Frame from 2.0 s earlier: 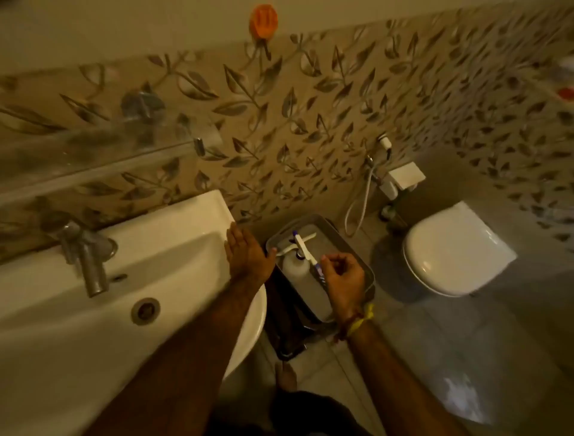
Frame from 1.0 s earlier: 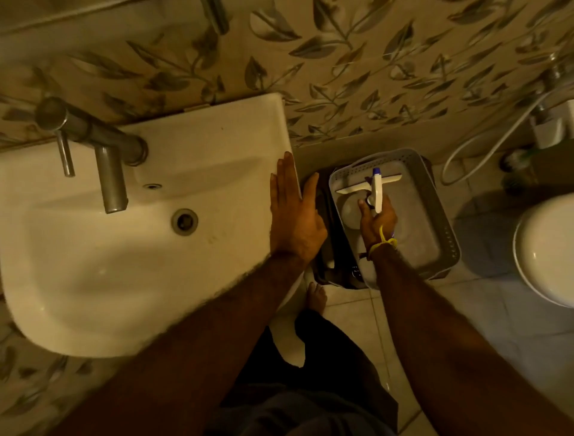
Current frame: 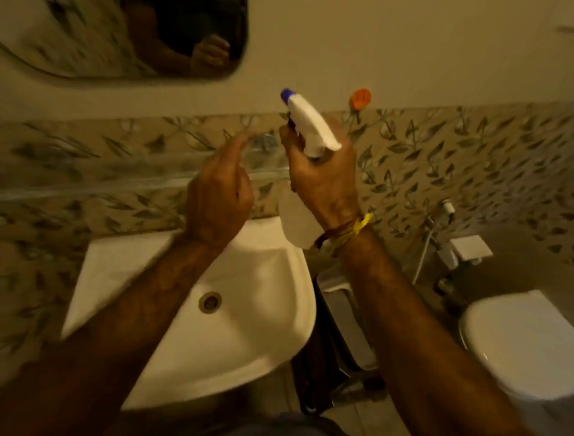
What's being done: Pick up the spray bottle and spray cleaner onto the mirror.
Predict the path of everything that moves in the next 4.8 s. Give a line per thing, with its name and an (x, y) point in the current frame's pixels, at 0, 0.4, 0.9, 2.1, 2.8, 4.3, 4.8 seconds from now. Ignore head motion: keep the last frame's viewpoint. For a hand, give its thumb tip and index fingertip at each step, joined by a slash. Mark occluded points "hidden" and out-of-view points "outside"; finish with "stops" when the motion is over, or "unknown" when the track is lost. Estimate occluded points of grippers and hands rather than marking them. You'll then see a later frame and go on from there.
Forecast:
white spray bottle with blue nozzle: (306, 184) outside outside outside outside outside outside
left hand: (239, 161)/(246, 127) outside unknown
right hand: (286, 131)/(296, 125) outside unknown

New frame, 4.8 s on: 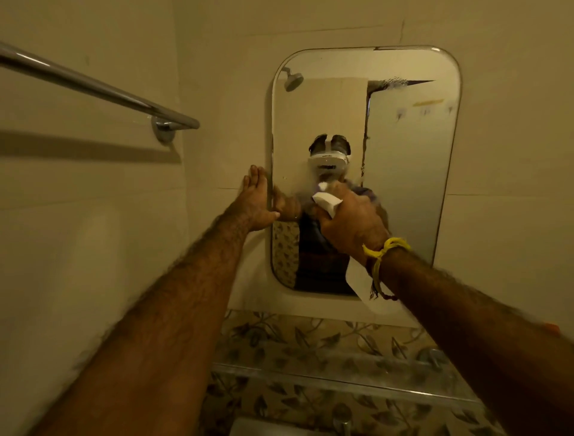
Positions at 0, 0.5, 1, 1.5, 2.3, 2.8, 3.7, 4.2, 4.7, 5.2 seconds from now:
white spray bottle with blue nozzle: (357, 256) (354, 310) (374, 301) (388, 236) (468, 214) (390, 248) (453, 308) (435, 370) (353, 344) (380, 312)
left hand: (280, 216)/(258, 169) (288, 217)/(264, 189) (290, 212)/(262, 191) (314, 173)/(267, 126) (321, 190)/(283, 127) (319, 193)/(283, 127) (311, 231)/(280, 161) (301, 278)/(266, 213) (299, 284)/(270, 218) (295, 260)/(255, 200)
right hand: (312, 209)/(323, 194) (312, 264)/(319, 268) (332, 258)/(337, 252) (342, 169)/(350, 171) (445, 138)/(454, 140) (352, 195)/(360, 186) (423, 238)/(430, 248) (404, 297)/(413, 308) (320, 287)/(328, 290) (356, 244)/(362, 246)

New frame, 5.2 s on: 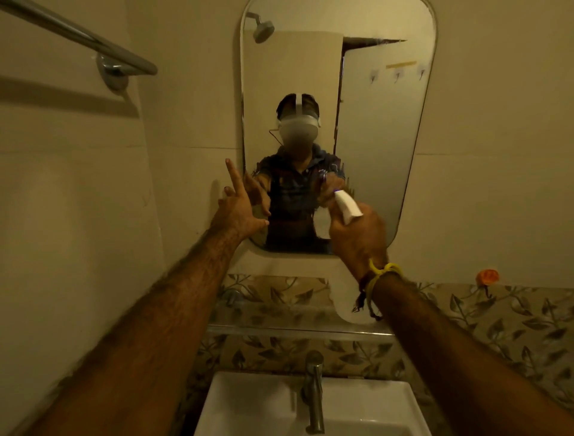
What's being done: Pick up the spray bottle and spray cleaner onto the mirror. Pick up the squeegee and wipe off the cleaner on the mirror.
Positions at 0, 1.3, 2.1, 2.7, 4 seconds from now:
white spray bottle with blue nozzle: (351, 265) (380, 335) outside outside outside
left hand: (270, 222)/(226, 159) (334, 299)/(319, 252) outside outside outside
right hand: (330, 202)/(335, 205) (365, 268)/(367, 270) outside outside outside

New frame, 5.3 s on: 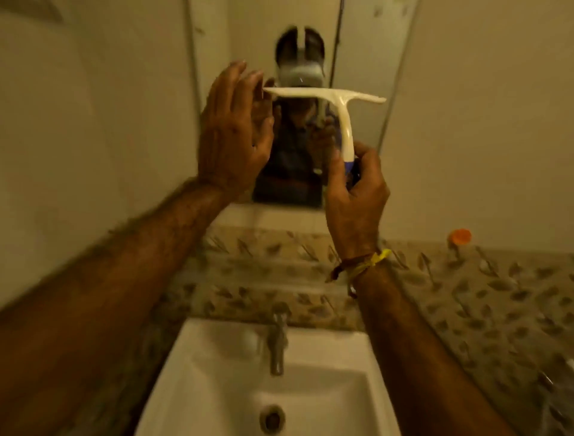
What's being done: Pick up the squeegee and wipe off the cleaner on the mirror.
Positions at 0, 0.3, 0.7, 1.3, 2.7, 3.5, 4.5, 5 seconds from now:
white squeegee with blue grip: (343, 120) outside outside outside outside outside outside (331, 21)
left hand: (269, 116)/(255, 75) outside outside outside (218, 8)/outside (246, 22)/outside (249, 28)/outside (248, 27)/outside
right hand: (338, 155)/(343, 149) outside outside outside outside outside outside (309, 48)/(333, 11)

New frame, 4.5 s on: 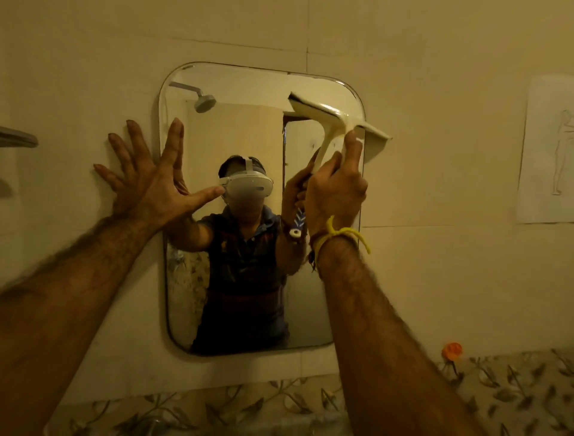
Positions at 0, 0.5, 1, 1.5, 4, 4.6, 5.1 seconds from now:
white squeegee with blue grip: (344, 138) (292, 181) (274, 174) (228, 150) (336, 169) (335, 211) (322, 209)
left hand: (222, 191)/(174, 123) (222, 191)/(165, 126) (215, 206)/(149, 129) (191, 231)/(144, 150) (223, 222)/(139, 173) (228, 226)/(148, 177) (221, 222)/(149, 179)
right hand: (341, 151)/(356, 130) (284, 210)/(302, 181) (273, 204)/(280, 169) (231, 177)/(230, 140) (332, 193)/(346, 169) (326, 229)/(343, 207) (307, 229)/(327, 211)

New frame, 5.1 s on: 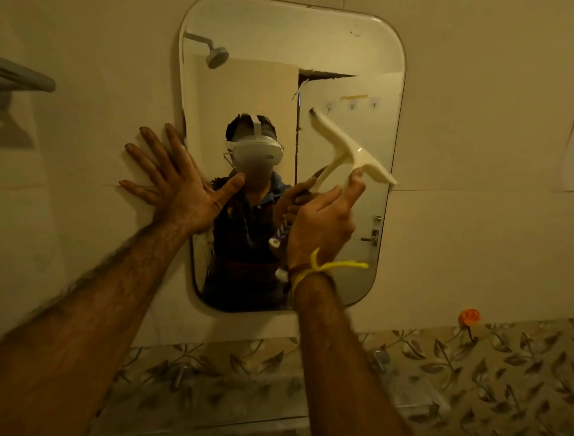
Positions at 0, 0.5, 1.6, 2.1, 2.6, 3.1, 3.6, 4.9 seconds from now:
white squeegee with blue grip: (356, 167) (262, 199) (258, 174) (296, 195) (334, 173) (361, 176) (365, 226) (250, 174)
left hand: (247, 179)/(171, 133) (210, 162)/(171, 131) (188, 168)/(155, 145) (237, 216)/(163, 148) (248, 213)/(167, 151) (251, 211)/(166, 153) (252, 212)/(172, 164) (209, 223)/(152, 185)
right hand: (339, 188)/(360, 170) (252, 235)/(263, 201) (265, 208)/(267, 176) (298, 230)/(304, 198) (327, 206)/(342, 174) (350, 201)/(369, 174) (351, 251)/(371, 222) (252, 206)/(257, 167)

